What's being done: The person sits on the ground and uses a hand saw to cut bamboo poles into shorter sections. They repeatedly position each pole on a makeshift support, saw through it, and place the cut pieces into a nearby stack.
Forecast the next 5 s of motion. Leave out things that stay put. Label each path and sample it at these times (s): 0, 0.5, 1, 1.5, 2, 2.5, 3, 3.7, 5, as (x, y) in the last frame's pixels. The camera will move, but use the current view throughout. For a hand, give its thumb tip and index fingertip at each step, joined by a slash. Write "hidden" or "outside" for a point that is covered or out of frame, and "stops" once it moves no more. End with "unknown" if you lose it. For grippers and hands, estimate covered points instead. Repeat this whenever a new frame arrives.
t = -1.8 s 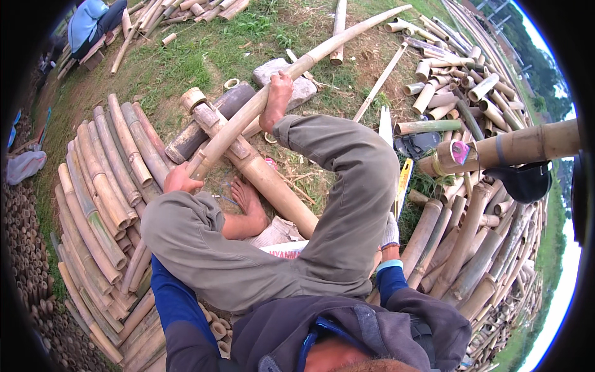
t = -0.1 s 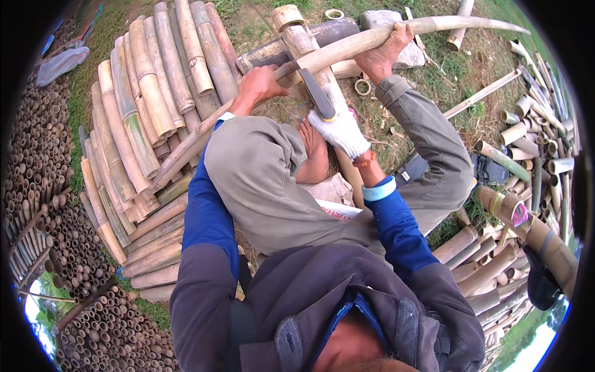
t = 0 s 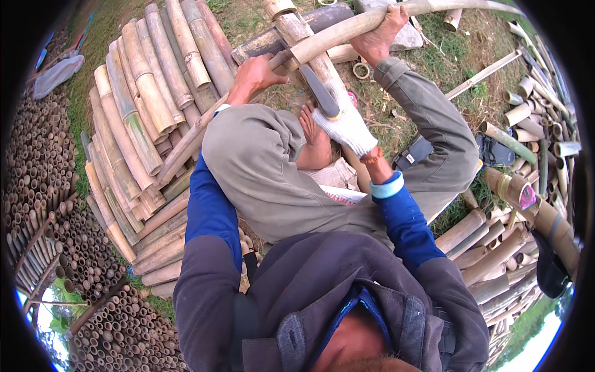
hand saw with grey and yellow handle: (311, 79) (298, 63) (293, 46) (308, 50) (294, 54) (337, 109) (333, 94) (283, 39) (330, 95)
long bamboo pole: (363, 23) (362, 20) (359, 18) (369, 22) (368, 17) (358, 13) (376, 17) (365, 10) (370, 14)
thin bamboo measuring stick: (209, 116) (205, 114) (210, 109) (212, 102) (201, 110) hidden hidden hidden hidden
left hand: (285, 82)/(270, 61) (283, 78)/(269, 58) (283, 76)/(268, 59) (297, 73)/(281, 57) (278, 68)/(261, 43) (272, 80)/(259, 62) (284, 78)/(273, 56) (274, 77)/(260, 56) (281, 74)/(271, 53)
right hand: (310, 114)/(320, 94) (304, 100)/(310, 77) (307, 82)/(309, 64) (327, 90)/(329, 73) (310, 95)/(317, 69) (360, 160)/(363, 129) (352, 138)/(356, 112) (296, 70)/(300, 48) (347, 143)/(351, 115)

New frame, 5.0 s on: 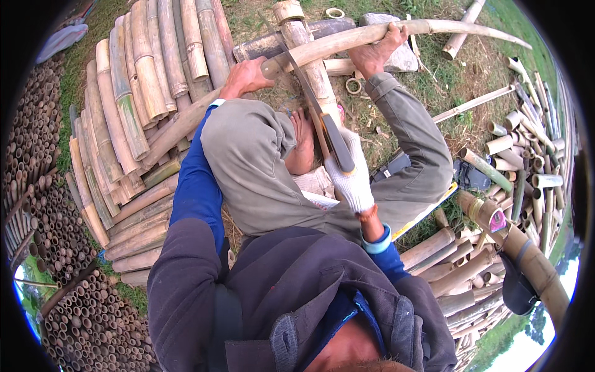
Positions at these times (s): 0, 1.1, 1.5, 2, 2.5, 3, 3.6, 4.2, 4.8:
hand saw with grey and yellow handle: (318, 110) (298, 89) (287, 58) (301, 87) (325, 133) (330, 151) (338, 144) (326, 128) (312, 118)
long bamboo pole: (367, 34) (355, 30) (361, 34) (358, 33) (357, 33) (354, 32) (373, 38) (366, 35) (356, 31)
left hand: (271, 82)/(264, 60) (261, 83)/(253, 62) (268, 83)/(260, 62) (265, 88)/(257, 69) (264, 87)/(256, 67) (260, 89)/(252, 69) (274, 83)/(269, 63) (270, 83)/(264, 64) (259, 87)/(254, 68)
right hand: (328, 157)/(335, 131) (308, 129)/(314, 102) (293, 89)/(300, 70) (308, 124)/(315, 101) (337, 173)/(341, 147) (344, 196)/(350, 169) (347, 187)/(354, 163) (339, 169)/(343, 145) (321, 154)/(327, 128)

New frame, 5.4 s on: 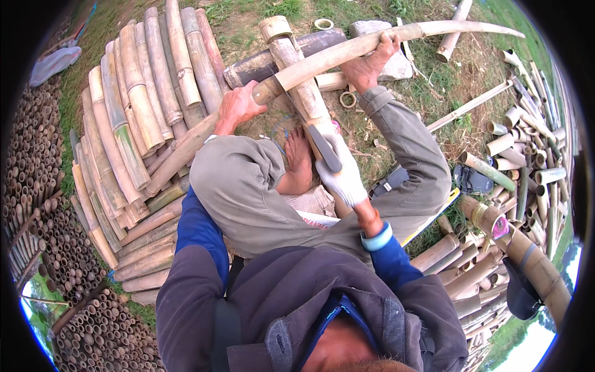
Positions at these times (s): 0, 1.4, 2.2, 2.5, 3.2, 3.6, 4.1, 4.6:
hand saw with grey and yellow handle: (308, 126) (298, 103) (325, 161) (290, 90) (326, 164) (292, 94) (303, 122) (289, 113)
long bamboo pole: (358, 46) (361, 48) (348, 50) (345, 53) (344, 51) (393, 40) stops
short cut bamboo section: hidden hidden hidden hidden hidden (202, 126) (182, 136) (86, 220)
left hand: (264, 106)/(256, 85) (269, 100)/(262, 82) (264, 105)/(257, 84) (268, 102)/(260, 81) (265, 103)/(258, 83) (256, 97)/(245, 74) (234, 100)/(199, 64) (37, 240)/(27, 238)
right hand: (319, 160)/(324, 136) (303, 135)/(311, 116) (336, 203)/(341, 177) (296, 122)/(303, 106) (338, 206)/(344, 183) (293, 118)/(299, 99) (309, 154)/(313, 132) (302, 154)/(305, 131)

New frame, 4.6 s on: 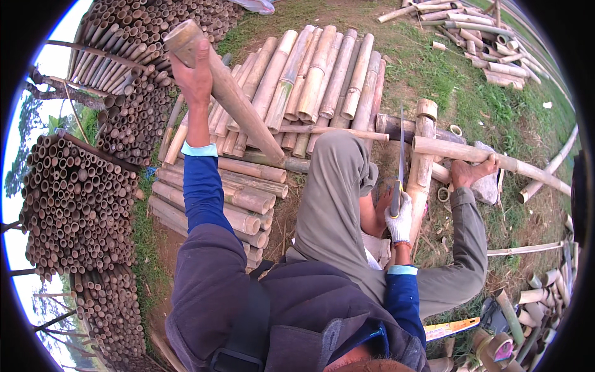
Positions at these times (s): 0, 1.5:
short cut bamboo section: (228, 93) (256, 88)
left hand: (206, 42)/(184, 39) (227, 137)/(230, 149)

